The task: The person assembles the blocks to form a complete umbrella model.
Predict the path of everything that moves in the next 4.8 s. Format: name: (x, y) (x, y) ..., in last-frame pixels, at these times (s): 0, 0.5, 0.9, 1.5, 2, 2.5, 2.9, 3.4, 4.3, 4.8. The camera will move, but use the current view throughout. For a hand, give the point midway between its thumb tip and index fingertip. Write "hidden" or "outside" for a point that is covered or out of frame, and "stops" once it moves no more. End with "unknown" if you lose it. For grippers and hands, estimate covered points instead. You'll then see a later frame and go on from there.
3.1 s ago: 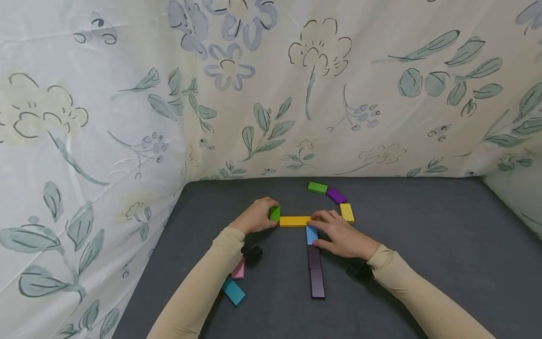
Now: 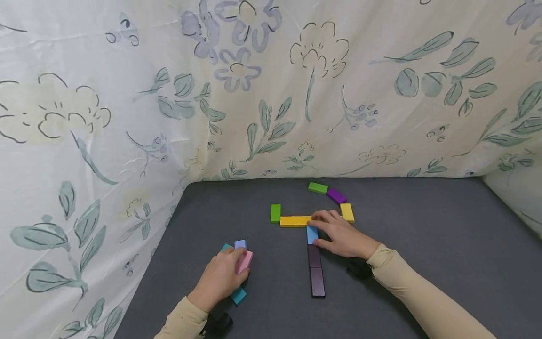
pink rectangular block: (245, 262) (253, 243) (263, 212) (282, 188) (283, 193) stops
left hand: (249, 264) (257, 246) (266, 215) (284, 189) (286, 193) (285, 195) (285, 197) (285, 197) (279, 196) (263, 212)

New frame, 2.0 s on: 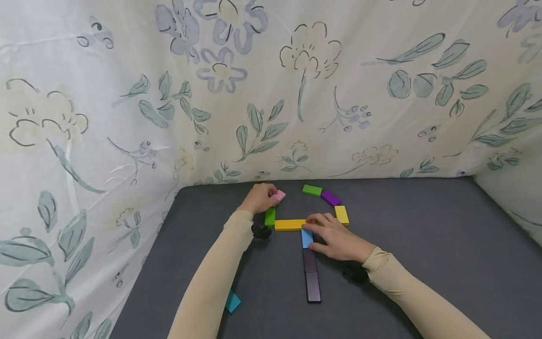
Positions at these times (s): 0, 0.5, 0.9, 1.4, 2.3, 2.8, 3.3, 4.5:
teal rectangular block: (222, 263) (222, 263) (222, 263) (222, 263) (222, 263) (222, 263) (222, 263) (232, 239)
left hand: (281, 197) (280, 199) (280, 201) (280, 201) (274, 200) (258, 218) (231, 250) (237, 235)

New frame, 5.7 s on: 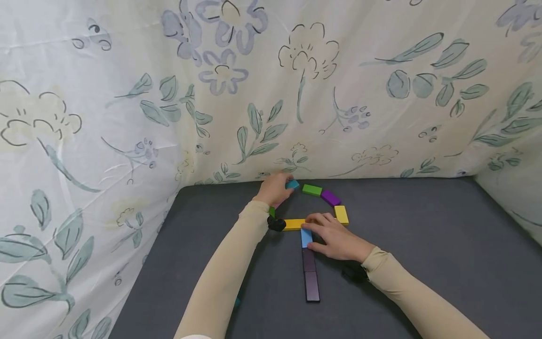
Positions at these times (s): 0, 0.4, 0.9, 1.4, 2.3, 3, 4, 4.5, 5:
left hand: (296, 185) (297, 184) (299, 187) (302, 187) (303, 188) (291, 191) (273, 194) (254, 215) (237, 247)

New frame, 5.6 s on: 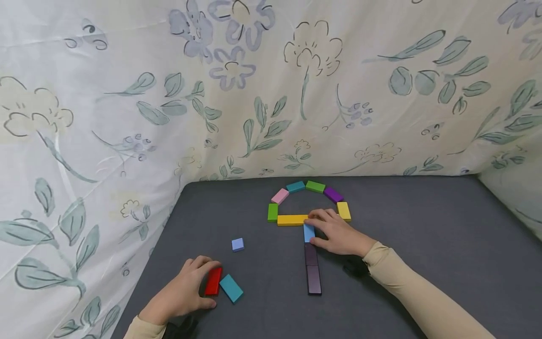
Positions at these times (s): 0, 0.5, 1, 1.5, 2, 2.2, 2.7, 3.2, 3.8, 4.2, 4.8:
red rectangular block: (213, 281) (215, 284) (218, 272) (275, 297) (301, 314) (302, 314) (307, 313) (310, 312) stops
left hand: (220, 287) (220, 288) (225, 275) (284, 298) (309, 319) (309, 319) (311, 318) (314, 319) stops

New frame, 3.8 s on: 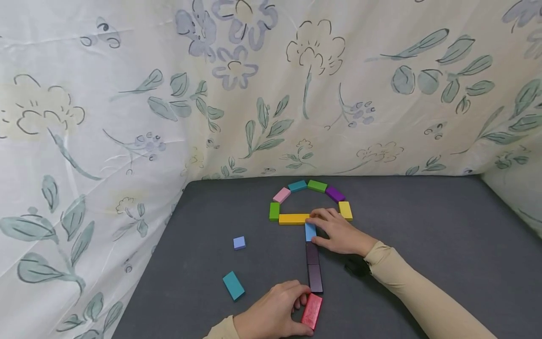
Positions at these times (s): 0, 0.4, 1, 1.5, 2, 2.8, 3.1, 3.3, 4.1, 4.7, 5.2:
teal rectangular block: (234, 286) (234, 286) (234, 286) (234, 286) (234, 286) (234, 286) (234, 286) (234, 286) (242, 285) (273, 300) (284, 306)
left hand: (315, 318) (315, 315) (317, 317) (317, 316) (319, 317) (311, 307) (272, 276) (250, 276) (253, 285) (287, 302) (298, 308)

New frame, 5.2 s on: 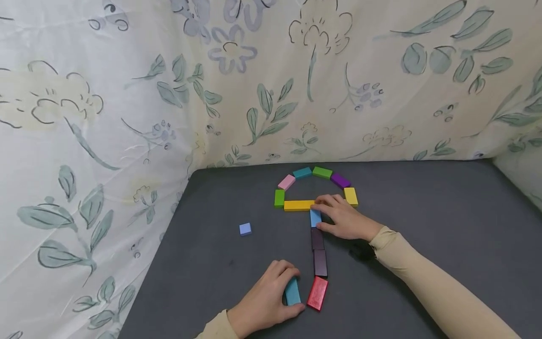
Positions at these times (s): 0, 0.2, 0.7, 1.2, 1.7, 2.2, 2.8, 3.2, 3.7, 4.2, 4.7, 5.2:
small lavender-blue cube: (245, 229) (245, 229) (245, 229) (245, 229) (245, 229) (245, 229) (245, 229) (245, 229) (245, 229) (244, 227) (251, 230) (277, 249)
left hand: (306, 294) (306, 293) (308, 293) (308, 294) (309, 293) (309, 293) (309, 293) (289, 264) (253, 225) (248, 228) (256, 234) (282, 254)

